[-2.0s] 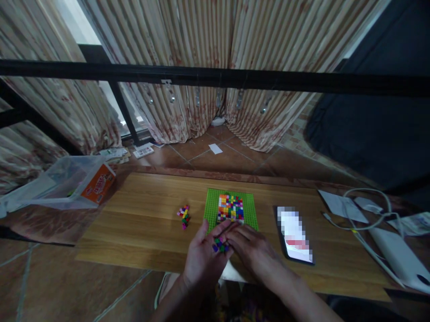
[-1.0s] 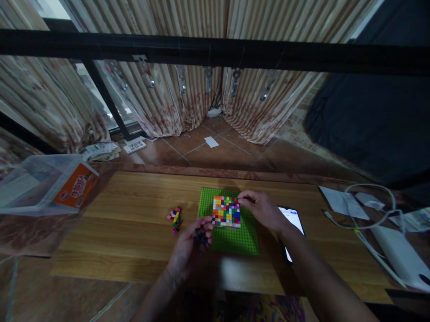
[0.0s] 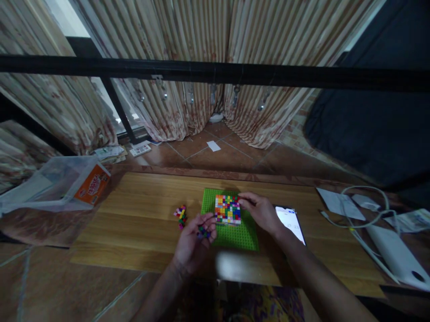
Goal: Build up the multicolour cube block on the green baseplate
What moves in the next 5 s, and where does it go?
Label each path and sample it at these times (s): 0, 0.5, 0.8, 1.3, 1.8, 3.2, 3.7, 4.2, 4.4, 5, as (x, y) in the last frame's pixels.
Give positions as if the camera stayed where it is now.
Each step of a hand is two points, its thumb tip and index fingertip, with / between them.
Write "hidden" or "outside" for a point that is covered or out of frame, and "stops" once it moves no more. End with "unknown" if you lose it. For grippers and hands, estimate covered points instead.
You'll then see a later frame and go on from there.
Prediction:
handful of small dark-coloured bricks: (204, 233) (205, 240) (205, 242) (210, 234) (203, 237) hidden hidden hidden hidden hidden
small purple brick: hidden hidden hidden (227, 224) hidden (240, 201) (237, 201) (239, 201) (244, 203) (268, 217)
left hand: (203, 216)/(211, 215) (194, 218)/(215, 217) (196, 221)/(214, 219) (206, 217)/(216, 217) (206, 228)/(208, 227) (205, 228)/(208, 232) (205, 229)/(207, 232) (206, 229)/(207, 231) (207, 231)/(208, 233) (258, 243)/(259, 242)
right hand: (242, 200)/(239, 197) (213, 252)/(209, 246) (213, 250)/(211, 253) (229, 228)/(228, 229) (266, 228)/(264, 225) (242, 203)/(239, 203) (237, 199)/(239, 203) (239, 202)/(241, 201) (243, 203)/(246, 201) (273, 216)/(269, 214)

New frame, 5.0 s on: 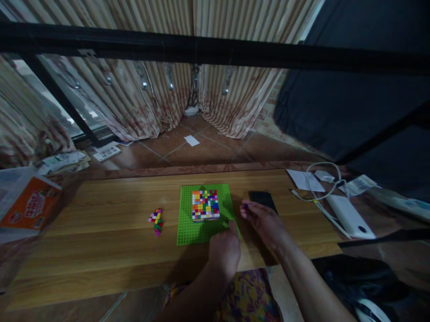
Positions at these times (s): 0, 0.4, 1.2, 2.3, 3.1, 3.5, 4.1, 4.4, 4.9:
small purple brick: (245, 207) (241, 205) (215, 197) (216, 196) (215, 196) (214, 195) hidden hidden hidden
left hand: (238, 233)/(239, 232) (236, 230)/(238, 227) (190, 236)/(193, 234) (189, 237)/(193, 235) (190, 237)/(194, 237) (189, 234)/(192, 238) (198, 230)/(197, 239) (199, 227)/(199, 235) (198, 225)/(200, 235)
right hand: (248, 205)/(245, 203) (242, 204)/(240, 201) (215, 196)/(217, 197) (216, 195)/(217, 196) (213, 195)/(214, 191) (213, 195)/(214, 191) (214, 227)/(209, 221) (206, 239)/(200, 231) (208, 229)/(200, 224)

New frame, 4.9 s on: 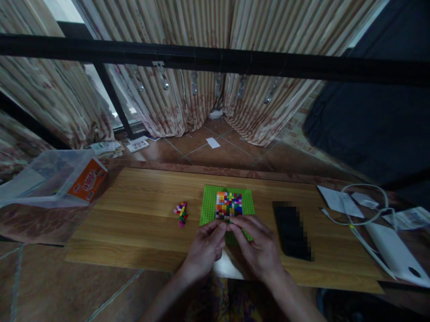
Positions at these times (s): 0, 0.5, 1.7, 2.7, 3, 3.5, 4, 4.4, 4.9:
handful of small dark-coloured bricks: hidden hidden (205, 237) (203, 253) hidden hidden hidden hidden (198, 246)
small green brick: (227, 222) (237, 197) hidden hidden hidden hidden hidden hidden hidden
left hand: (229, 223)/(226, 233) (215, 222)/(215, 230) (198, 215)/(214, 218) (202, 233)/(210, 235) (201, 230)/(205, 232) (199, 228)/(204, 231) (201, 230)/(204, 232) (201, 230)/(204, 231) (198, 225)/(206, 229)
right hand: (235, 228)/(228, 222) (238, 199)/(237, 198) (250, 201)/(249, 193) (228, 242)/(227, 238) (244, 221)/(237, 216) (238, 197)/(233, 199) (237, 197)/(234, 198) (235, 199)/(236, 192) (236, 198)/(238, 190)

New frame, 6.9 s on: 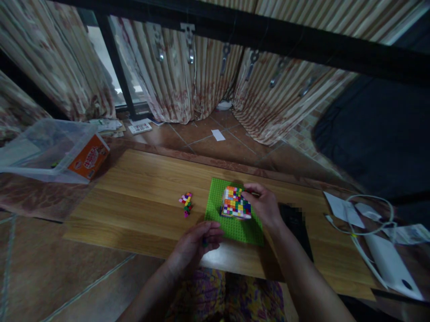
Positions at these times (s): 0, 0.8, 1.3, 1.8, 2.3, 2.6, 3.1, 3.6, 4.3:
left hand: (212, 223)/(217, 225) (191, 209)/(213, 213) (192, 218)/(215, 219) (204, 225)/(210, 225) (206, 226)/(212, 229) (205, 227)/(211, 230) (206, 225)/(211, 228) (200, 215)/(213, 220) (195, 213)/(220, 216)
right hand: (243, 192)/(243, 188) (245, 198)/(247, 191) (213, 250)/(206, 251) (246, 197)/(242, 196) (242, 192)/(238, 193) (242, 193)/(243, 188) (241, 189)/(238, 188) (242, 188)/(238, 187) (211, 244)/(205, 244)

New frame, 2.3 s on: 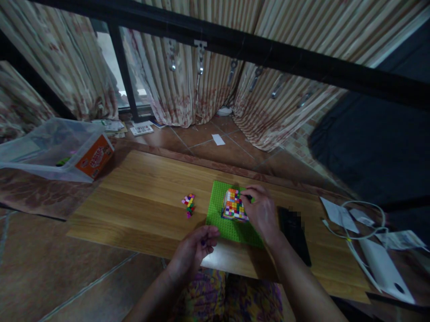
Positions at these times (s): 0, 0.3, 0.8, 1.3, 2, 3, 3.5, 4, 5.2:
left hand: (209, 226)/(214, 229) (208, 227)/(213, 230) (209, 225)/(213, 228) (203, 215)/(216, 221) (200, 212)/(223, 216) (207, 222)/(214, 222) (199, 218)/(206, 219) (192, 212)/(195, 211) (168, 218)/(169, 217)
right hand: (244, 195)/(240, 196) (244, 195)/(245, 190) (243, 191)/(239, 191) (244, 191)/(239, 190) (214, 243)/(208, 243) (241, 195)/(234, 196) (242, 194)/(241, 190) (237, 192)/(236, 192) (181, 203)/(184, 203)

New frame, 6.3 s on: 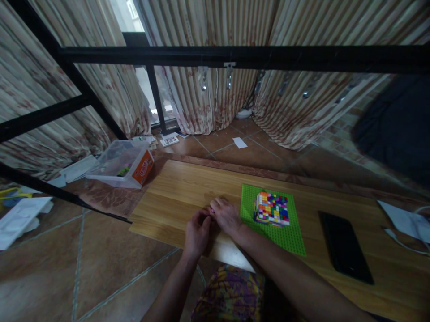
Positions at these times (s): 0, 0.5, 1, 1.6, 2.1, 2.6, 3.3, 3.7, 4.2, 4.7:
pile of loose multicolour bricks: (212, 211) (216, 208) (233, 194) (200, 222) (201, 228) (202, 232) (226, 223) stops
small dark green brick: hidden hidden (222, 215) (222, 215) hidden hidden (244, 223) (287, 205) (269, 197) (269, 197)
left hand: (211, 218)/(212, 217) (210, 217)/(210, 215) (210, 210)/(210, 212) (200, 215)/(204, 210) (198, 215)/(201, 212) (201, 216)/(206, 216) (226, 211)/(230, 209) (232, 213)/(234, 214) stops
right hand: (210, 208)/(212, 210) (214, 203)/(214, 207) (224, 190)/(231, 197) (191, 221)/(190, 224) (217, 207)/(213, 205) (219, 214)/(215, 215) (245, 224)/(242, 219) (290, 206)/(287, 203) (272, 197)/(263, 194) (271, 196)/(266, 191)

